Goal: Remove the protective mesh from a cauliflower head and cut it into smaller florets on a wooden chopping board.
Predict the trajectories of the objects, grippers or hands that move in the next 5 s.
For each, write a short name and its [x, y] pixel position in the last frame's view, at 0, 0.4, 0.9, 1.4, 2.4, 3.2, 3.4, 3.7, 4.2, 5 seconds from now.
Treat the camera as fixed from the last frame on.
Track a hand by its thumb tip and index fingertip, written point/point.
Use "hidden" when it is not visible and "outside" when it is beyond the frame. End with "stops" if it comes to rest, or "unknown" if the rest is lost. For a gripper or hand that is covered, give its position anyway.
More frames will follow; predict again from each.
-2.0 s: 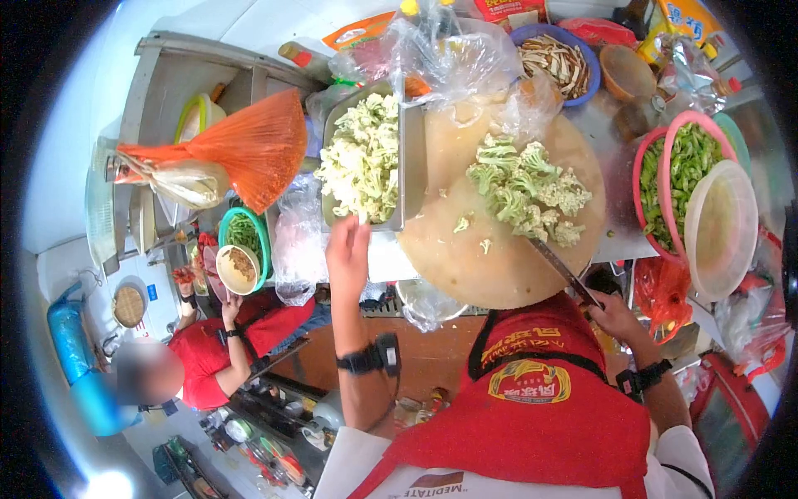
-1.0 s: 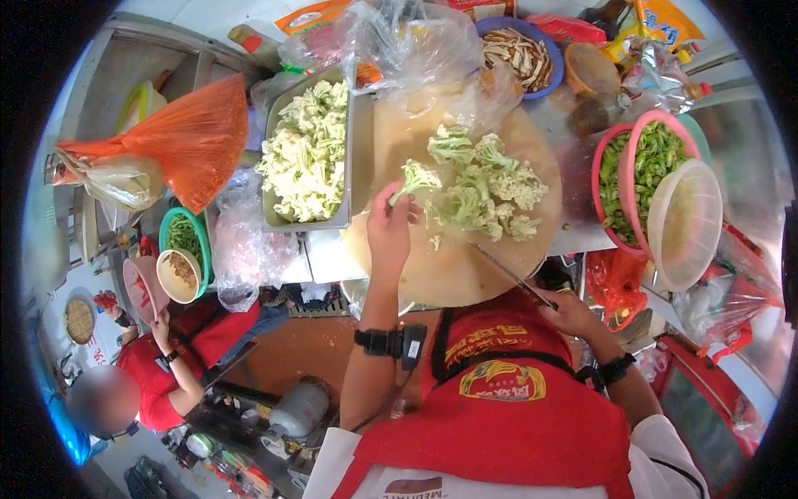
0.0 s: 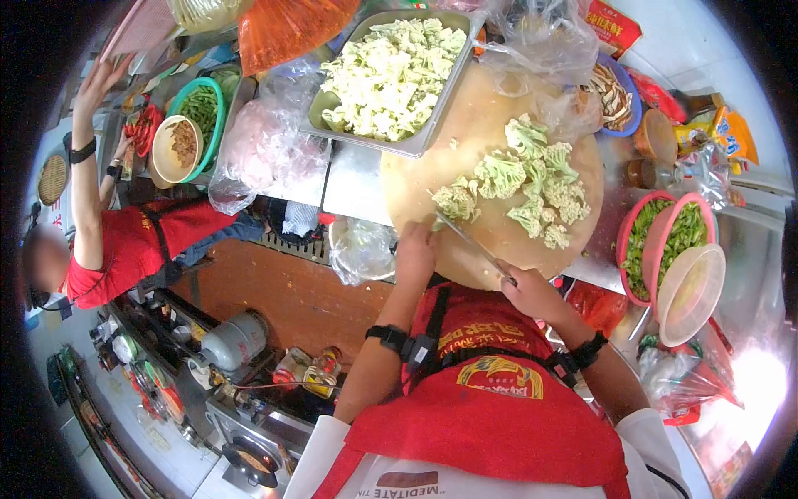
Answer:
steel cleaver: [471, 242] [512, 261] [484, 231] [491, 240] [538, 251] [538, 255] [540, 255] [534, 258] [494, 247] [473, 240]
long-stemmed cauliflower floret: [455, 201] [463, 200] [461, 199] [455, 202] [446, 58] hidden hidden hidden hidden hidden
large cauliflower floret: [500, 175] [500, 175] [500, 175] [500, 175] [500, 175] [512, 190] [512, 180] [490, 164] [437, 214] [428, 224]
left hand: [434, 234]/[431, 221] [447, 220]/[447, 192] [450, 219]/[443, 201] [447, 222]/[438, 195] [458, 78]/[442, 47] [499, 202]/[504, 171] [506, 189]/[504, 153] [483, 162]/[493, 147] [438, 233]/[425, 212] [430, 231]/[421, 226]
right hand: [506, 284]/[497, 261] [544, 314]/[536, 290] [514, 284]/[507, 267] [521, 288]/[513, 265] [559, 307]/[554, 286] [559, 305]/[552, 287] [557, 301]/[552, 283] [552, 307]/[549, 287] [523, 297]/[514, 279] [504, 281]/[494, 265]

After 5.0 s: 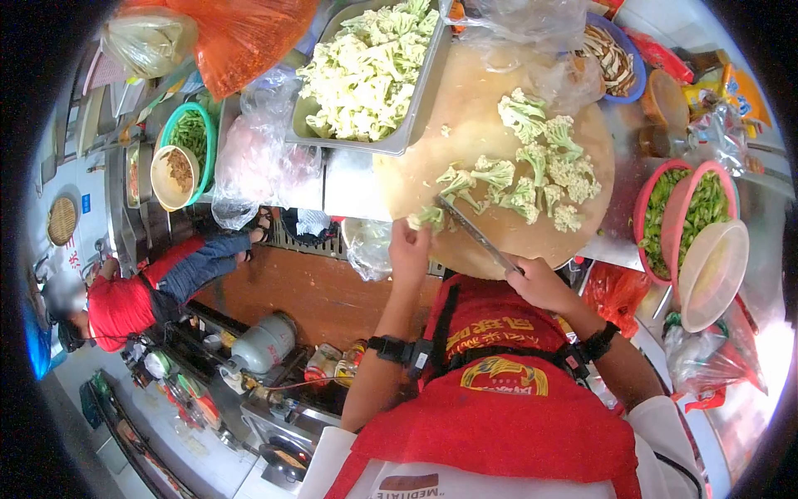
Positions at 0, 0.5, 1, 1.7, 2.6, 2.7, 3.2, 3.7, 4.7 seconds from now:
steel cleaver: [475, 232] [497, 225] [479, 236] [498, 233] [540, 238] [543, 239] [557, 239] [554, 248] [547, 248]
large cauliflower floret: [428, 218] [443, 212] [448, 211] [443, 215] [456, 212] [454, 215] [358, 47] hidden hidden
slender cauliflower floret: hidden hidden hidden hidden hidden hidden [516, 175] [511, 173] [476, 166]
left hand: [429, 227]/[420, 222] [429, 224]/[417, 214] [451, 232]/[439, 215] [438, 231]/[426, 210] [462, 233]/[459, 204] [457, 234]/[453, 206] [382, 56]/[349, 35] [481, 185]/[481, 172] [457, 172]/[446, 163]
right hand: [511, 273]/[500, 255] [530, 277]/[521, 264] [515, 289]/[508, 270] [530, 286]/[520, 271] [561, 297]/[556, 280] [562, 299]/[558, 280] [573, 298]/[568, 275] [579, 308]/[574, 285] [571, 305]/[565, 282]

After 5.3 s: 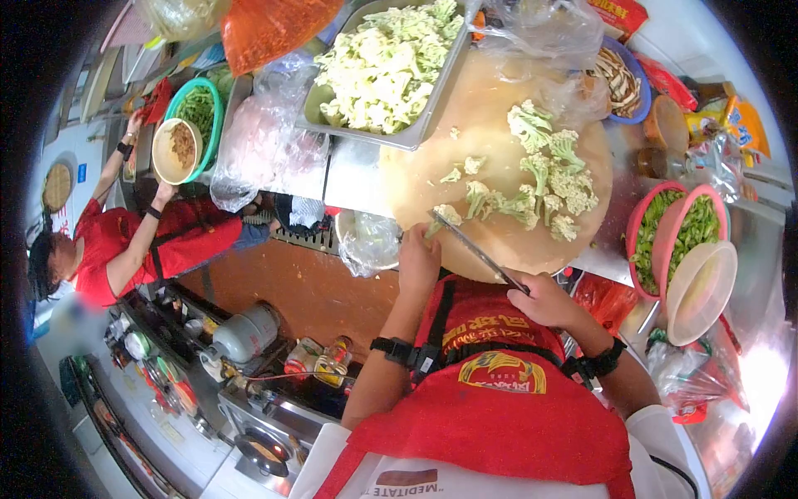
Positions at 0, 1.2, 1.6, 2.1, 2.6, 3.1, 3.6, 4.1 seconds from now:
steel cleaver: [470, 245] [521, 240] [495, 240] [482, 236] [554, 244] [556, 246] [576, 247] [557, 245]
slender cauliflower floret: [443, 217] [470, 206] [476, 203] [477, 206] [486, 203] [412, 105] hidden hidden
left hand: [435, 240]/[424, 228] [466, 224]/[456, 200] [461, 227]/[454, 207] [461, 226]/[453, 207] [474, 225]/[467, 196] [407, 125]/[387, 98] [481, 178]/[479, 155] [456, 199]/[455, 179]
right hand: [512, 294]/[500, 267] [547, 297]/[538, 279] [525, 296]/[514, 280] [512, 282]/[505, 261] [568, 303]/[560, 291] [565, 306]/[559, 295] [579, 307]/[572, 291] [567, 305]/[562, 289]

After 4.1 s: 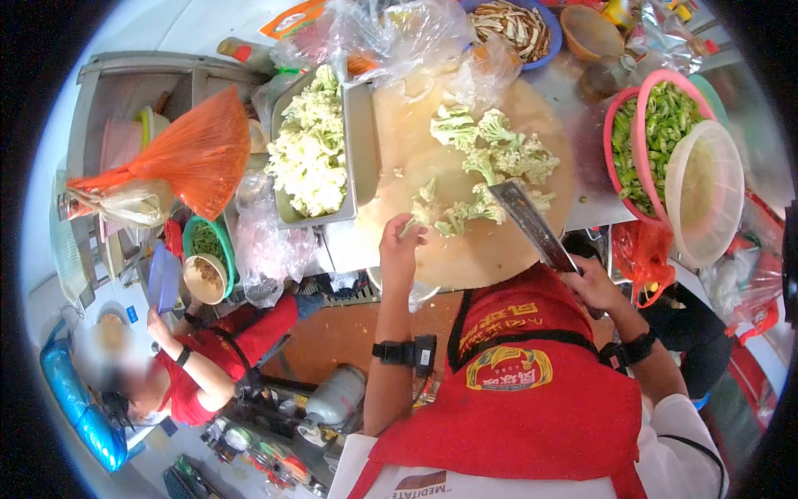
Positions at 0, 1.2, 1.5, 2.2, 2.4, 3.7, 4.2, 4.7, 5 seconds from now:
steel cleaver: [530, 225] [459, 264] [508, 248] [528, 247] [534, 250] [534, 247] [530, 244] stops
small cauliflower floret: [420, 215] [423, 234] [426, 234] [327, 188] hidden hidden hidden hidden hidden
small cauliflower bits: hidden [428, 190] [428, 190] [428, 190] [428, 190] [419, 190] [384, 215] [295, 173] [283, 116]
left hand: [416, 231]/[410, 215] [413, 276]/[403, 269] [425, 249]/[416, 230] [336, 197]/[330, 182] [457, 222]/[442, 192] [424, 195]/[417, 187] [388, 209]/[390, 204] [300, 181]/[296, 163] [282, 126]/[276, 112]
right hand: [564, 278]/[556, 263] [507, 286]/[497, 271] [559, 287]/[544, 269] [572, 289]/[561, 267] [570, 290]/[558, 264] stops

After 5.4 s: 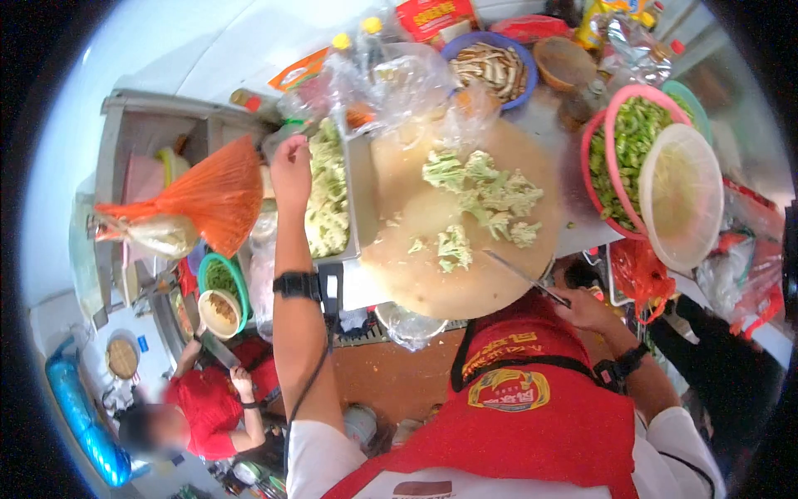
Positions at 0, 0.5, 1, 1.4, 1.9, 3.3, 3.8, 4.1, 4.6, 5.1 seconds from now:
steel cleaver: [519, 273] [520, 272] [508, 297] [475, 247] [435, 281] [485, 262] [455, 259] [457, 262] [462, 260] [455, 274]
branched cauliflower floret: [480, 167] [478, 162] [447, 189] [422, 256] [424, 259] [430, 244] [438, 246] stops
left hand: [304, 146]/[306, 141] [489, 185]/[490, 162] [420, 205]/[419, 192] [415, 282]/[410, 275] [417, 287]/[412, 281] [416, 265]/[412, 253] [431, 261]/[420, 248] stops
right hand: [558, 307]/[546, 286] [559, 311]/[548, 289] [553, 322]/[536, 307] [513, 282]/[511, 281] [474, 306]/[474, 288] [522, 300]/[520, 292] [489, 296]/[490, 289] [493, 298]/[494, 286] [496, 297]/[497, 284] [489, 305]/[494, 287]

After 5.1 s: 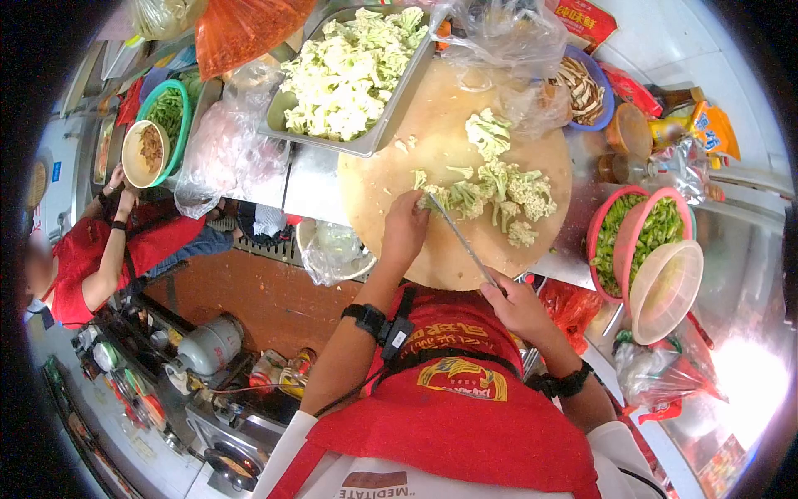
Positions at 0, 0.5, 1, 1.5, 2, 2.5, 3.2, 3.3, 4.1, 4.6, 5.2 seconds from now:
steel cleaver: [459, 237] [451, 216] [493, 260] [500, 260] [499, 258] [504, 261] [483, 265] [469, 258] [465, 276] [488, 244] [480, 247]
branched cauliflower floret: [433, 198] [432, 195] [458, 196] [404, 78] [424, 18] hidden hidden hidden hidden hidden hidden
pale green cauliflower floret: hidden hidden hidden hidden hidden [517, 136] [445, 210] [445, 211] [443, 217] [449, 216] [452, 216]
left hand: [424, 211]/[418, 193] [421, 209]/[418, 191] [444, 212]/[446, 178] [417, 91]/[408, 54] [411, 36]/[424, 15] [493, 139]/[504, 126] [419, 224]/[417, 224] [422, 227]/[417, 226] [383, 233]/[385, 210] [446, 229]/[436, 216] [447, 230]/[440, 212]
right hand: [486, 287]/[488, 271] [475, 261]/[472, 245] [517, 315]/[516, 293] [520, 309]/[517, 292] [517, 316]/[516, 296] [520, 315]/[518, 296] [512, 317]/[505, 296] [497, 309]/[492, 284] [511, 321]/[502, 296] [511, 303]/[507, 283] [507, 304]/[502, 283]

